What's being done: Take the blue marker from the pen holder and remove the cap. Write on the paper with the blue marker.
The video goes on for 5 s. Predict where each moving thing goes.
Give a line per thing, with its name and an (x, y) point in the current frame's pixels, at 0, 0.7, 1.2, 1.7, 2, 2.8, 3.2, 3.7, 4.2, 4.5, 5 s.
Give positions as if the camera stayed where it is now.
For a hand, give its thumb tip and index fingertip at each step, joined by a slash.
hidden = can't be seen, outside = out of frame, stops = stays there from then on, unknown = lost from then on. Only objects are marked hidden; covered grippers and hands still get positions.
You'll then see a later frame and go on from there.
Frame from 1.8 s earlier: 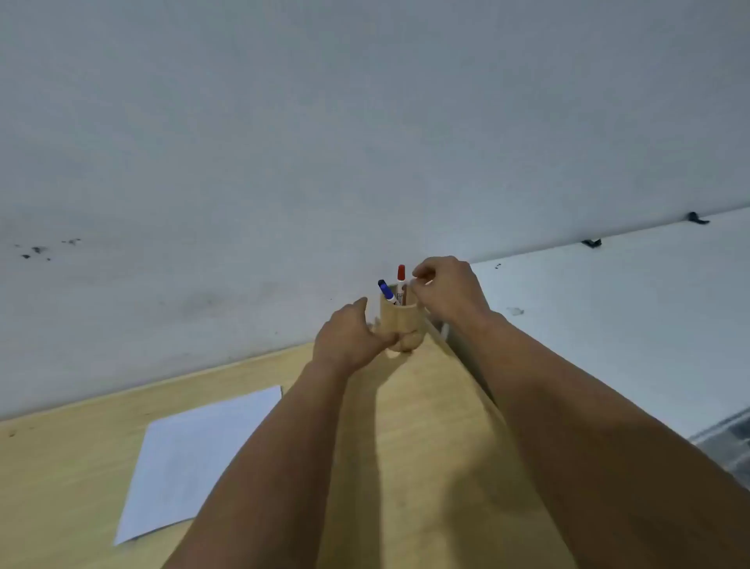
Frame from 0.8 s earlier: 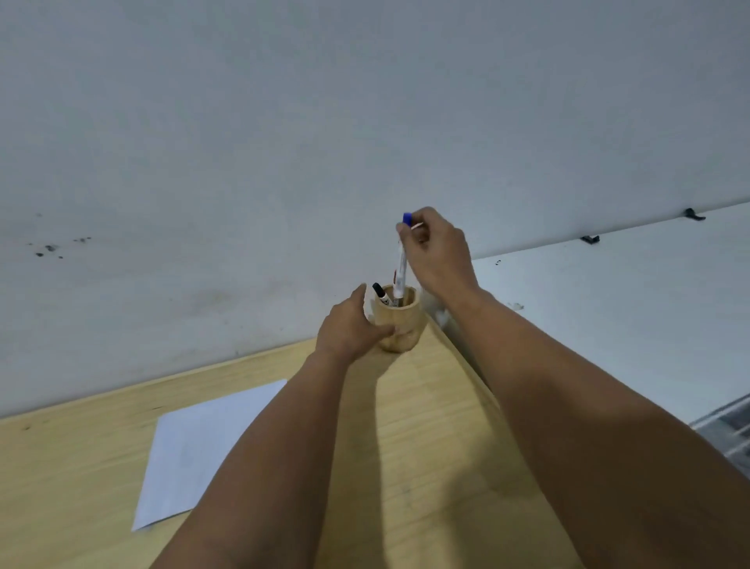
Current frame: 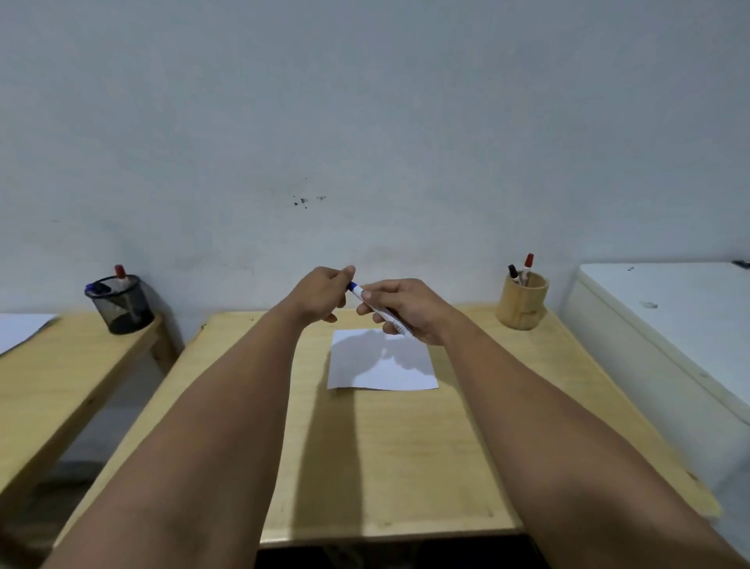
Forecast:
blue marker: (382, 311) (390, 290) (358, 333) (361, 358) (367, 342) (371, 315) (362, 334) (367, 330) (362, 329) (363, 328) (368, 313)
blue marker cap: (352, 286) (328, 318) (314, 337) stops
left hand: (350, 264)/(351, 295) (317, 330)/(305, 336) (310, 335)/(297, 333) (337, 385)/(324, 360) (341, 391)/(335, 355) (346, 398)/(335, 353) (343, 390)/(335, 353) (344, 396)/(331, 355) (344, 396)/(331, 354) (345, 396)/(331, 355) (315, 338)/(314, 320)
right hand: (365, 297)/(358, 299) (387, 289)/(375, 278) (336, 337)/(339, 323) (358, 368)/(347, 350) (355, 338)/(354, 328) (360, 306)/(352, 303) (337, 322)/(340, 337) (346, 329)/(348, 343) (343, 330)/(344, 343) (344, 334)/(347, 345) (336, 300)/(349, 320)

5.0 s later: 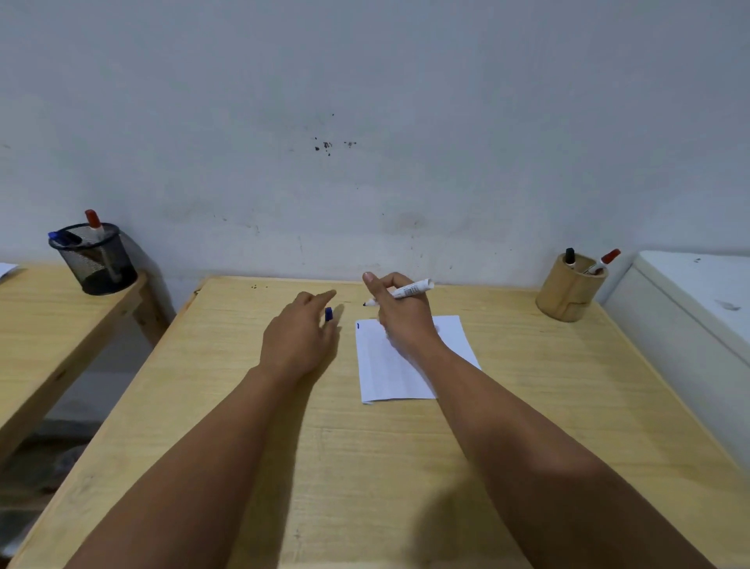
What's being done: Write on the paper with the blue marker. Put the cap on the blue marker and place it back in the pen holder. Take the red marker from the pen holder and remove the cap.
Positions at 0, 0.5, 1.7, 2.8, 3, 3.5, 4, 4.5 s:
blue marker: (401, 292) (402, 304) (486, 260) (588, 260) stops
blue marker cap: (328, 313) (339, 289) (482, 224) (601, 244) stops
red marker: (596, 267) (596, 267) (596, 267) (596, 267) (607, 266) (638, 222) (447, 293) (417, 283)
red marker cap: (611, 256) (611, 256) (611, 256) (613, 260) (613, 260) (643, 160) (410, 258) (328, 255)
left hand: (334, 316)/(332, 294) (332, 284)/(337, 281) (474, 218)/(477, 212) (589, 296)/(579, 263) (586, 297)/(584, 264) (565, 241)/(528, 237) (407, 235)/(405, 268) (322, 230)/(324, 258)
right hand: (364, 274)/(377, 299) (394, 288)/(388, 277) (480, 251)/(481, 235) (615, 249)/(616, 234) (602, 265)/(598, 263) (633, 169)/(621, 169) (418, 269)/(411, 268) (406, 284)/(404, 285)

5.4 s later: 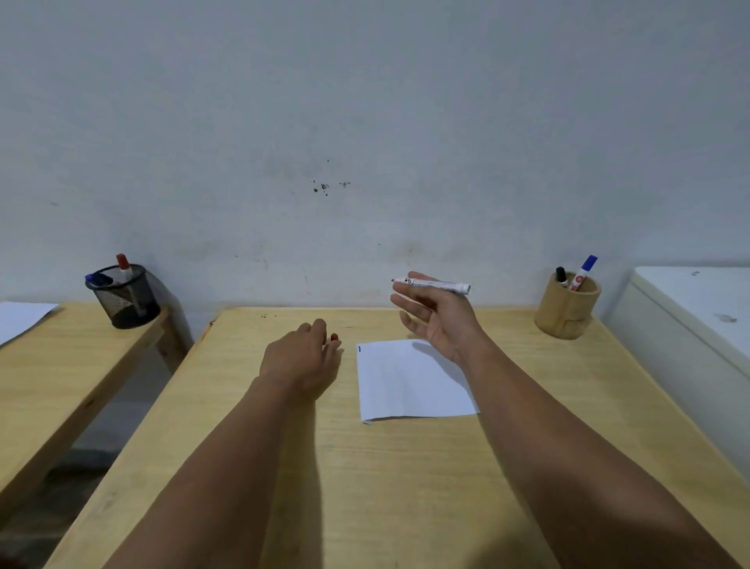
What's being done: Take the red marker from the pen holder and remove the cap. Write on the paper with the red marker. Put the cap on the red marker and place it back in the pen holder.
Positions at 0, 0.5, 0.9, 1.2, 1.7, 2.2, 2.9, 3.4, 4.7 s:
red marker: (434, 285) (395, 316) (394, 331) (392, 332) (388, 332) (396, 325) (412, 310) (453, 316) (583, 272)
red marker cap: (334, 338) (333, 340) (333, 340) (333, 340) (333, 340) (333, 340) (364, 299) (428, 290) (581, 260)
left hand: (335, 340)/(322, 343) (373, 392)/(347, 369) (375, 405)/(348, 354) (375, 409)/(345, 352) (376, 410)/(345, 354) (341, 344)/(331, 323) (358, 294)/(361, 292) (423, 283)/(426, 281) (584, 311)/(568, 291)
right hand: (413, 291)/(408, 279) (370, 308)/(372, 329) (367, 322)/(374, 344) (372, 332)/(373, 349) (369, 335)/(371, 351) (363, 315)/(374, 333) (408, 314)/(411, 302) (447, 319)/(442, 302) (578, 264)/(587, 252)

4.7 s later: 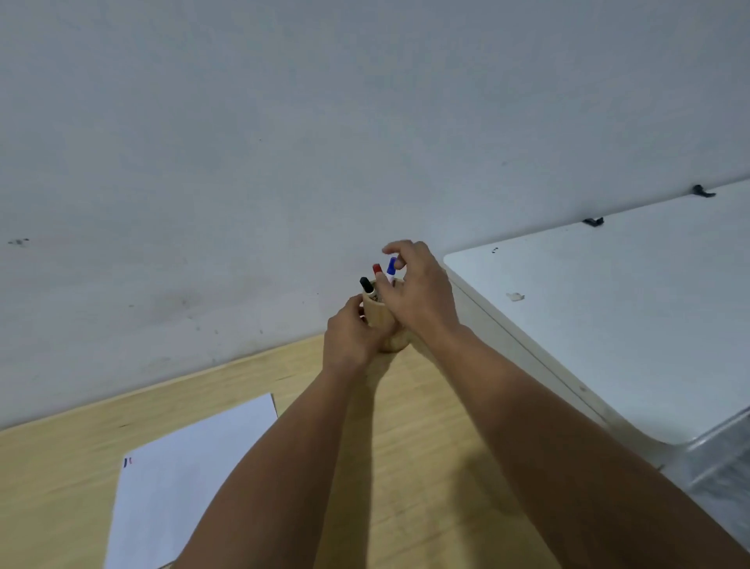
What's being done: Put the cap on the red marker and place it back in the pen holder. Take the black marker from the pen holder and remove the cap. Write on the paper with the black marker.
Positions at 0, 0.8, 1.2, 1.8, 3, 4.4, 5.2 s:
red marker cap: (377, 269) (369, 275) stops
black marker: (373, 294) (337, 276) (179, 431) (158, 409) (165, 416) (172, 424) (150, 404)
black marker cap: (367, 285) (324, 228) (116, 406) (16, 429) (66, 472) (66, 472) (68, 463)
left hand: (397, 321)/(379, 303) (294, 295)/(304, 308) (101, 365)/(121, 412) outside outside/(93, 513) outside/(108, 488) (69, 465)/(84, 449)
right hand: (374, 275)/(382, 257) (328, 244)/(332, 249) (124, 409)/(119, 429) (151, 415)/(145, 399) (115, 423)/(124, 438) (134, 444)/(144, 460) (136, 421)/(120, 396)

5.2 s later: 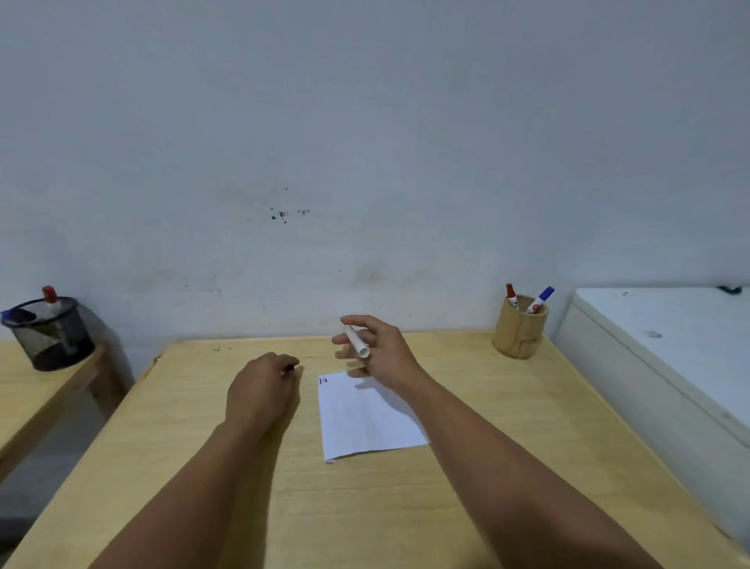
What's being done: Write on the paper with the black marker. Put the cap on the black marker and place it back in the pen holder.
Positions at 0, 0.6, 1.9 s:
black marker: (356, 340) (361, 342) (550, 282)
black marker cap: (289, 367) (337, 321) (559, 242)
left hand: (291, 369)/(295, 363) (331, 314)/(334, 311) (540, 335)/(495, 292)
right hand: (349, 348)/(341, 328) (362, 348)/(356, 334) (553, 260)/(555, 254)

